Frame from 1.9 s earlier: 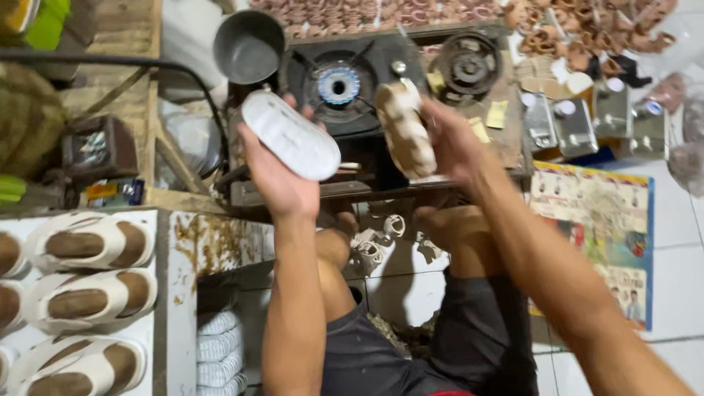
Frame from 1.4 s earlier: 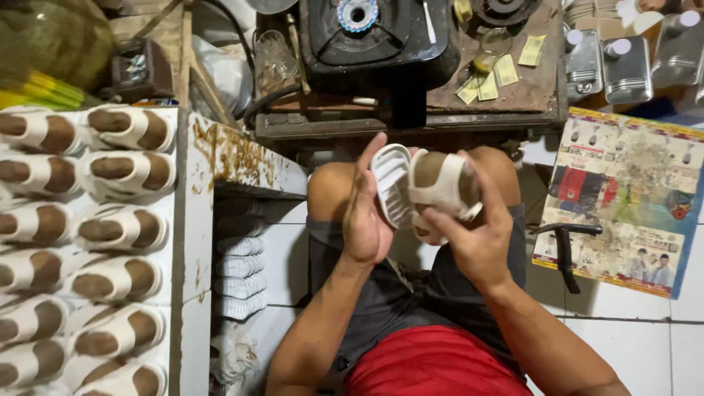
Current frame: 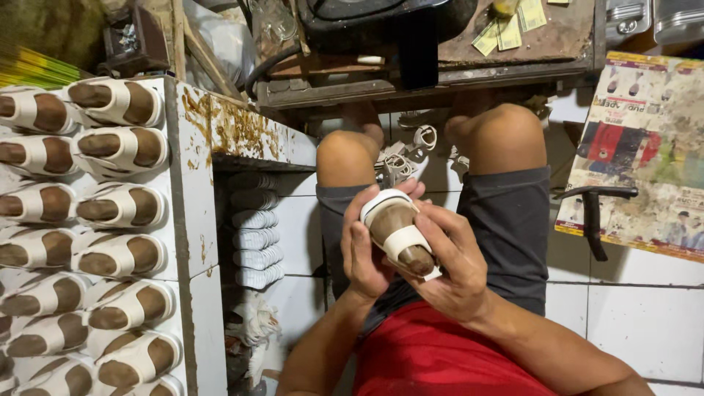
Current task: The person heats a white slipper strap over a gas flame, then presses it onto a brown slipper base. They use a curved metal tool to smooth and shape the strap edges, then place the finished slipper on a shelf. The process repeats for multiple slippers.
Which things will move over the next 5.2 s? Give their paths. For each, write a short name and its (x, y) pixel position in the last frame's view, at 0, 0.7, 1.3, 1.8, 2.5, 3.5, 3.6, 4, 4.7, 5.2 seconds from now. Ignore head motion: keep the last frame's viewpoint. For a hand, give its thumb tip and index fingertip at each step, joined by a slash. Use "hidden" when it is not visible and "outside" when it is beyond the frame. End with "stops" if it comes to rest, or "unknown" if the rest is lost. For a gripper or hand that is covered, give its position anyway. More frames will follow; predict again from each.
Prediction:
white shoe sole: (387, 209) (383, 215) (382, 218) (383, 220) (432, 239) (444, 280) (443, 281) (446, 284) (453, 285) (421, 191)
white sandal upper on brown shoe last: (403, 236) (402, 240) (401, 241) (406, 240) (442, 278) (454, 312) (453, 313) (454, 317) (446, 303) (406, 177)
left hand: (356, 225)/(376, 187) (356, 236)/(374, 197) (355, 237)/(374, 199) (358, 241)/(375, 205) (399, 250)/(428, 231) (416, 283)/(440, 278) (416, 285)/(440, 280) (419, 291)/(441, 285) (430, 295)/(438, 263) (428, 200)/(409, 148)
right hand: (390, 259)/(420, 218) (389, 267)/(419, 220) (389, 268)/(418, 219) (392, 270)/(418, 216) (453, 291)/(436, 269) (452, 312)/(465, 273) (451, 313)/(465, 275) (454, 321)/(468, 284) (463, 319)/(448, 256) (440, 245)/(455, 194)

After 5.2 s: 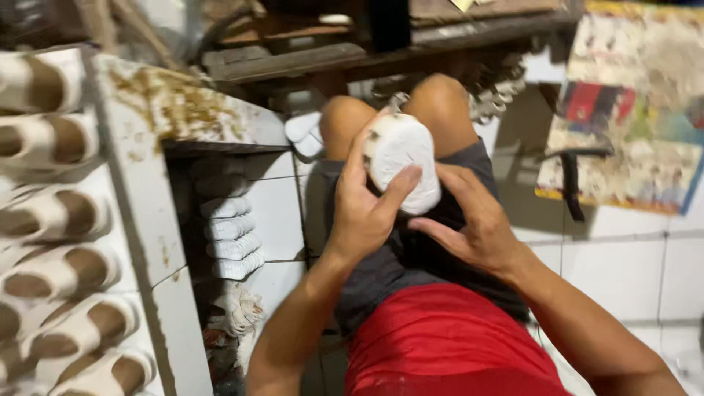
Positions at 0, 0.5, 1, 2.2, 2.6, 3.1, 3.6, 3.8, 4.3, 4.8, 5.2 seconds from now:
white shoe sole: (405, 163) (403, 121) (407, 131) (427, 211) (433, 210) (441, 191) (445, 214) (443, 201) (436, 207) stops
white sandal upper on brown shoe last: (387, 148) (402, 103) (408, 118) (408, 230) (410, 226) (423, 212) (445, 254) (436, 225) (413, 209) stops
black metal cobbler's hammer: (570, 166) (570, 166) (570, 166) (570, 166) (570, 166) (572, 163) (573, 161) (565, 171) (507, 162) (516, 177) (518, 197)
left hand: (414, 173)/(388, 115) (420, 126)/(411, 84) (424, 130)/(413, 96) (413, 234)/(411, 185) (419, 233)/(413, 180) (442, 231)/(427, 178) (486, 266)/(434, 226) (470, 248)/(432, 174) (420, 208)/(421, 168) (419, 203)/(418, 167) (416, 195)/(420, 168)
right hand: (426, 220)/(441, 164) (434, 128)/(426, 102) (441, 136)/(440, 123) (443, 216)/(432, 187) (449, 214)/(445, 189) (467, 233)/(465, 195) (551, 171)/(570, 135) (536, 163)/(547, 143) (473, 166)/(449, 163) (469, 186)/(449, 172) (467, 201)/(451, 185)

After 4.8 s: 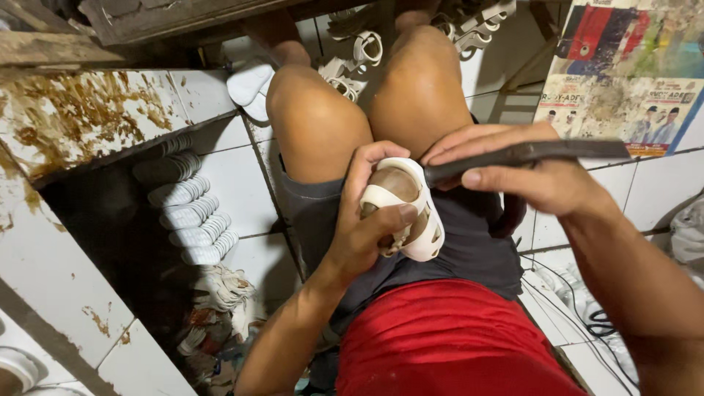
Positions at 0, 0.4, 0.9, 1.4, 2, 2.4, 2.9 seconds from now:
white shoe sole: (430, 206) (432, 210) (432, 207) (434, 201) (444, 185) (426, 204) (432, 210)
white sandal upper on brown shoe last: (401, 210) (406, 213) (405, 209) (403, 203) (432, 221) (411, 223) (414, 221)
black metal cobbler's hammer: (523, 163) (522, 186) (529, 209) (533, 222) (607, 214) (538, 177) (526, 155)
left hand: (408, 211)/(400, 156) (402, 201)/(404, 157) (392, 193)/(397, 148) (385, 181)/(390, 138) (364, 203)/(392, 170) (432, 253)/(419, 202) (434, 243)/(422, 202)
right hand: (467, 181)/(441, 162) (464, 198)/(444, 177) (476, 221)/(452, 200) (487, 231)/(459, 214) (564, 206)/(511, 179) (505, 184)/(462, 181) (483, 197)/(451, 188)

